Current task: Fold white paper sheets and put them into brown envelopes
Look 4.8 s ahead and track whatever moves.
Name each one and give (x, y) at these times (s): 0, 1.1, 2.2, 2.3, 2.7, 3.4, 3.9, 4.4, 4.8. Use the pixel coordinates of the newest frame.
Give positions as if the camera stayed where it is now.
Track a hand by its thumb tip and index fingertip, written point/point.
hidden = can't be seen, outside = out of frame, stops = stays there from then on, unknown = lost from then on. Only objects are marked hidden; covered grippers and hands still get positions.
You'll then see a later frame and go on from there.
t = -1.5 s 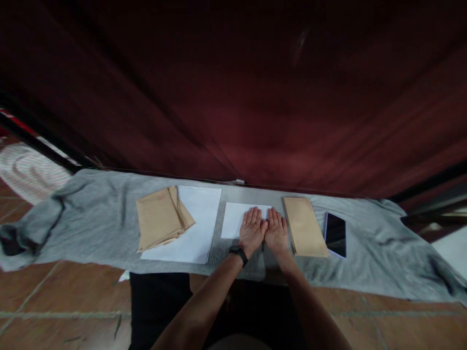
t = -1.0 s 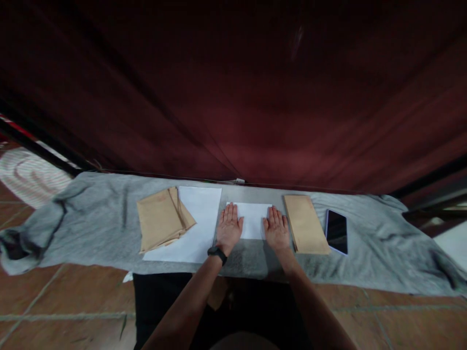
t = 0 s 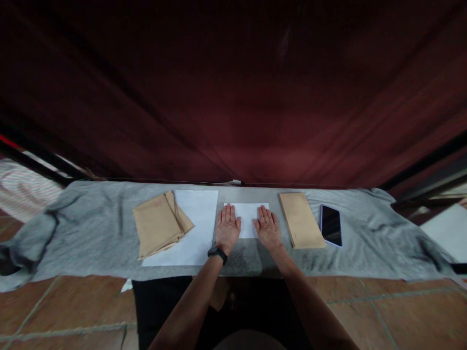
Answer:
left hand: (238, 219)/(232, 207) (238, 234)/(234, 219) (257, 221)/(253, 209) (256, 220)/(251, 208) (239, 220)/(233, 207) (234, 229)/(230, 215) (246, 238)/(251, 225) (234, 228)/(244, 224) (254, 250)/(258, 250)
right hand: (256, 221)/(259, 209) (260, 222)/(264, 210) (260, 221)/(261, 208) (259, 221)/(261, 208) (257, 220)/(262, 208) (267, 219)/(266, 220) (275, 224)/(273, 224) (265, 227)/(262, 224) (272, 231)/(269, 227)

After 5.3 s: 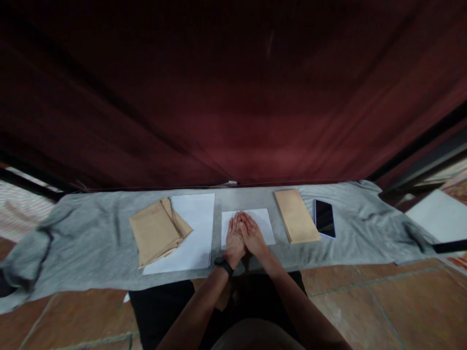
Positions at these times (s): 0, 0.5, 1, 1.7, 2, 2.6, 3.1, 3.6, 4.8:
left hand: (246, 234)/(247, 217) (237, 228)/(234, 215) unknown
right hand: (242, 225)/(239, 215) (251, 225)/(253, 213) (267, 234)/(269, 221) (288, 255)/(286, 259) (256, 233)/(254, 221) (252, 229)/(247, 215) (250, 226)/(251, 213) (254, 225)/(258, 213) (262, 234)/(263, 221)

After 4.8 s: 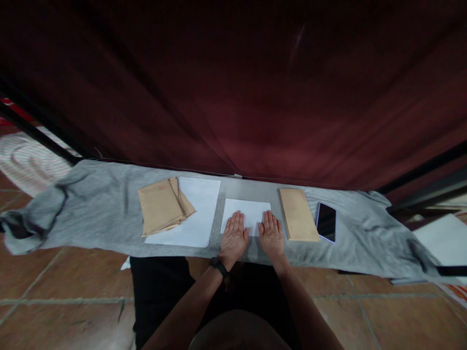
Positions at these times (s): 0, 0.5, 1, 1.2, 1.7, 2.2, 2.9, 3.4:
left hand: (246, 230)/(243, 215) (235, 229)/(231, 215) (250, 220)/(247, 208) (255, 216)/(252, 205) (242, 215)/(238, 204) (235, 218)/(231, 205) (238, 221)/(234, 207) (246, 238)/(242, 220)
right hand: (261, 226)/(264, 214) (256, 220)/(259, 209) (249, 220)/(247, 208) (249, 221)/(247, 207) (250, 217)/(254, 205) (262, 220)/(267, 208) (249, 237)/(250, 223) (253, 237)/(257, 223)

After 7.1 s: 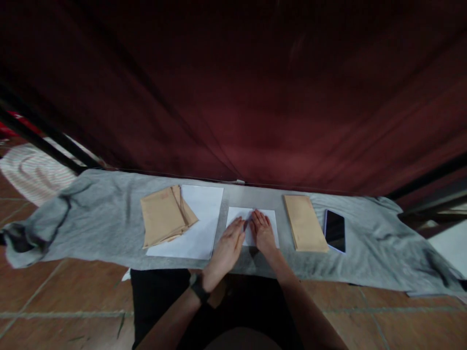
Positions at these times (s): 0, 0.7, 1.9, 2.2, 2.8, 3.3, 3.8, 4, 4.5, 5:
folded white paper sheet: (252, 227) (251, 226) (251, 228) (251, 226) (252, 227) (253, 227) (252, 226) (253, 222) (259, 207) (257, 233)
left hand: (245, 236)/(247, 224) (247, 226)/(238, 212) (250, 236)/(246, 220) (255, 247)/(248, 228) (249, 250)/(241, 231) (248, 250)/(240, 231) (244, 250)/(241, 232) (244, 250)/(240, 230) (240, 249)/(240, 232) (231, 245)/(236, 234)
right hand: (254, 224)/(252, 213) (265, 224)/(269, 212) (265, 236)/(270, 223) (265, 236)/(270, 223) (275, 230)/(277, 225) (275, 229)/(276, 232) (274, 227)/(275, 231) (276, 222)/(276, 226) (275, 234)/(268, 226) (264, 264)/(254, 259)

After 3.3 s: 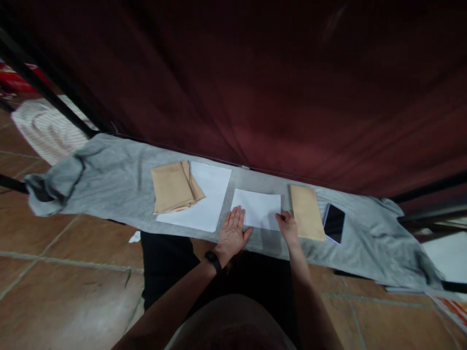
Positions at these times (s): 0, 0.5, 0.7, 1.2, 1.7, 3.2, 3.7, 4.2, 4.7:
folded white paper sheet: (256, 209) (256, 208) (257, 204) (268, 189) (260, 215) stops
left hand: (250, 229)/(244, 211) (246, 228)/(245, 212) (247, 228)/(245, 210) (243, 227)/(244, 211) (235, 221)/(240, 213) (253, 218)/(251, 204) (221, 214)/(214, 200) (215, 213)/(210, 206) (228, 219)/(223, 208)
right hand: (277, 214)/(277, 217) (277, 211)/(277, 216) (280, 207)/(279, 211) (279, 216)/(274, 209) (264, 242)/(254, 237) (266, 235)/(264, 224) stops

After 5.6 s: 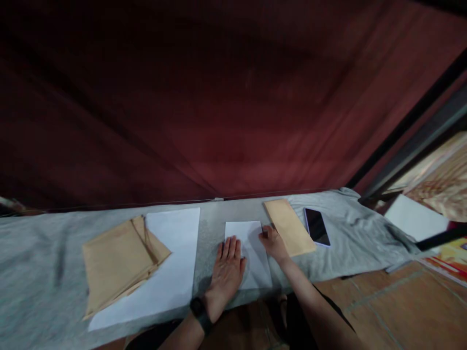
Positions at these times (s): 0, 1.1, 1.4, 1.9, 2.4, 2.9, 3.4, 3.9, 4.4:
folded white paper sheet: (247, 252) (236, 244) (236, 245) (237, 246) (236, 245) (237, 245) (237, 244) (233, 248) (233, 247)
left hand: (242, 259)/(240, 242) (235, 245)/(236, 228) (235, 239)/(236, 223) (226, 238)/(223, 223) (228, 255)/(229, 235) (226, 263)/(222, 242) (227, 264)/(227, 243) (254, 286)/(244, 251) (253, 287)/(245, 257)
right hand: (263, 235)/(259, 231) (235, 234)/(232, 225) (233, 233)/(231, 222) (241, 232)/(245, 219) (237, 254)/(234, 237) (248, 257)/(247, 239) (257, 246)/(254, 239) (254, 241)/(254, 252) (253, 233)/(254, 243)

